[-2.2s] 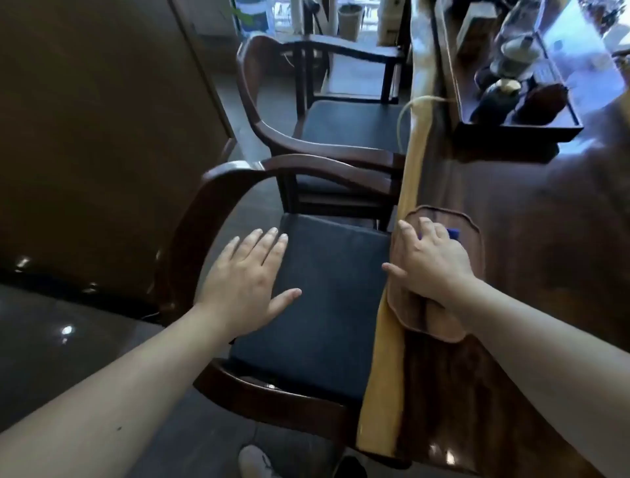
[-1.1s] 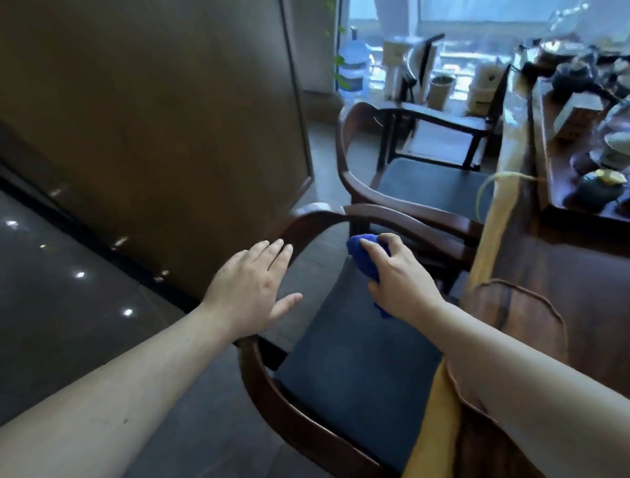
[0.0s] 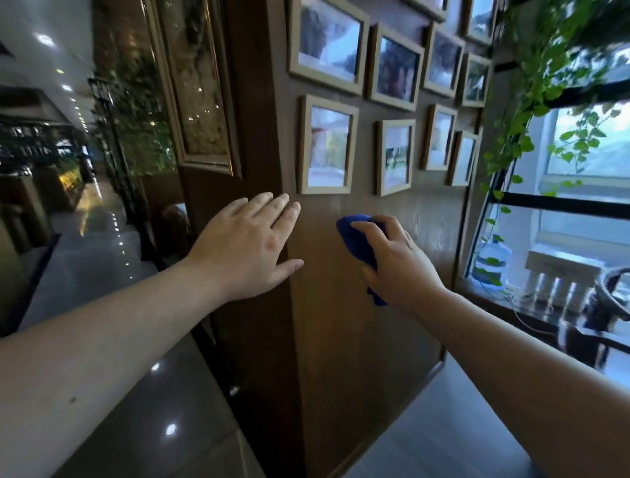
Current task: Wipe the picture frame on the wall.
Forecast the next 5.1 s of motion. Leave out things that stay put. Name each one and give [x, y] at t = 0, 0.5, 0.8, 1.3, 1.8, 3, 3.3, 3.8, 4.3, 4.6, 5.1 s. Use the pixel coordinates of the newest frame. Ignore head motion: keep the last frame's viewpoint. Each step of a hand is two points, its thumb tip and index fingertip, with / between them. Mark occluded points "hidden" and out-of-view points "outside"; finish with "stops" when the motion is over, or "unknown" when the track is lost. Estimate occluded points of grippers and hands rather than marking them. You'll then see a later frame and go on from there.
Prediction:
blue cloth: [358, 242] [350, 161] [344, 143] [325, 127] [349, 132] [337, 164] [332, 172] [348, 149] [332, 51] [313, 35] [333, 48]
left hand: [303, 259]/[291, 200] [321, 178]/[313, 136] [313, 157]/[308, 120] [318, 143]/[313, 105] [313, 150]/[306, 112] [312, 146]/[308, 111] [313, 146]/[309, 111] [316, 136]/[311, 101] [313, 68]/[294, 22] [315, 66]/[293, 24] [318, 70]/[294, 21]
right hand: [366, 261]/[358, 224] [351, 180]/[350, 149] [345, 160]/[344, 131] [324, 146]/[322, 115] [348, 150]/[346, 124] [335, 189]/[330, 163] [336, 196]/[324, 172] [351, 167]/[344, 145] [330, 67]/[333, 31] [314, 49]/[311, 14] [334, 64]/[333, 29]

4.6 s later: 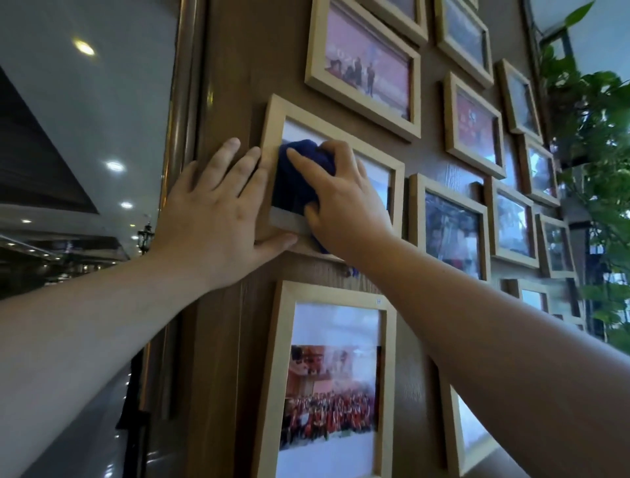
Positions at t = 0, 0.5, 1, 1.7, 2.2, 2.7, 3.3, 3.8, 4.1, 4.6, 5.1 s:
blue cloth: [299, 177] [339, 198] [370, 219] [367, 242] [394, 249] [466, 237] [449, 222] [468, 231] [465, 236] [457, 249] [455, 255]
left hand: [297, 227]/[262, 161] [303, 235]/[263, 157] [301, 237]/[261, 155] [298, 241]/[260, 155] [304, 251]/[280, 166] [439, 266]/[423, 192] [452, 269]/[428, 207] [438, 275]/[418, 217] [437, 275]/[420, 217] [437, 277]/[417, 220] [436, 278]/[415, 221]
right hand: [303, 200]/[296, 147] [343, 223]/[339, 171] [377, 246]/[368, 199] [377, 267]/[361, 226] [401, 272]/[387, 225] [470, 256]/[463, 213] [451, 237]/[450, 200] [472, 244]/[470, 211] [465, 251]/[465, 217] [463, 268]/[455, 234] [453, 274]/[448, 240]

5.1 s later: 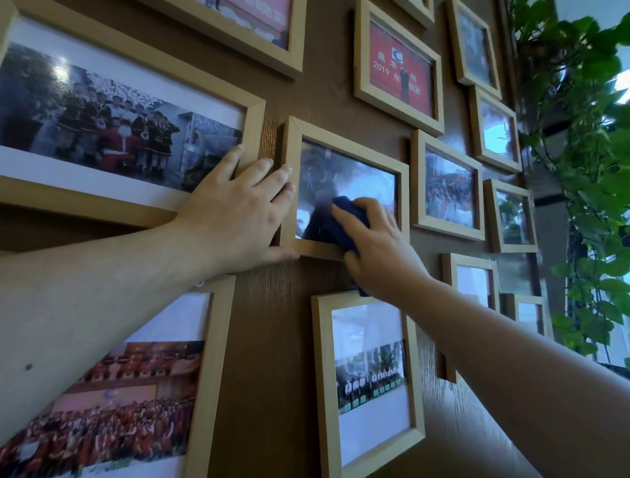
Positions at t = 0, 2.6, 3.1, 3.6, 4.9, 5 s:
blue cloth: [345, 223] [383, 366] [406, 385] [379, 420] [416, 425] [411, 416]
left hand: [301, 251]/[285, 179] [334, 349]/[345, 291] unknown
right hand: [344, 248]/[333, 203] [385, 397]/[377, 345] [412, 417]/[397, 366] [391, 456]/[366, 407] [431, 454]/[402, 411] [428, 448]/[398, 402]

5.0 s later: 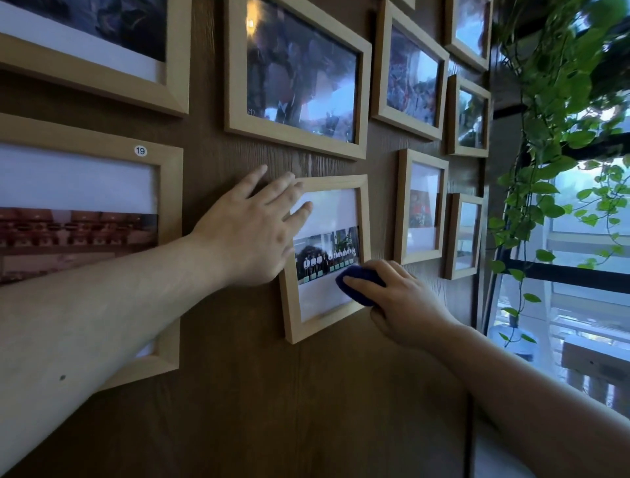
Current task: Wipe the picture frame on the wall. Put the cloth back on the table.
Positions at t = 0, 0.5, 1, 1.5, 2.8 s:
blue cloth: [359, 285] [358, 342] outside hidden hidden
left hand: [296, 245]/[306, 197] [295, 374]/[303, 311] outside unknown
right hand: [371, 306]/[349, 275] [370, 373]/[347, 327] outside unknown

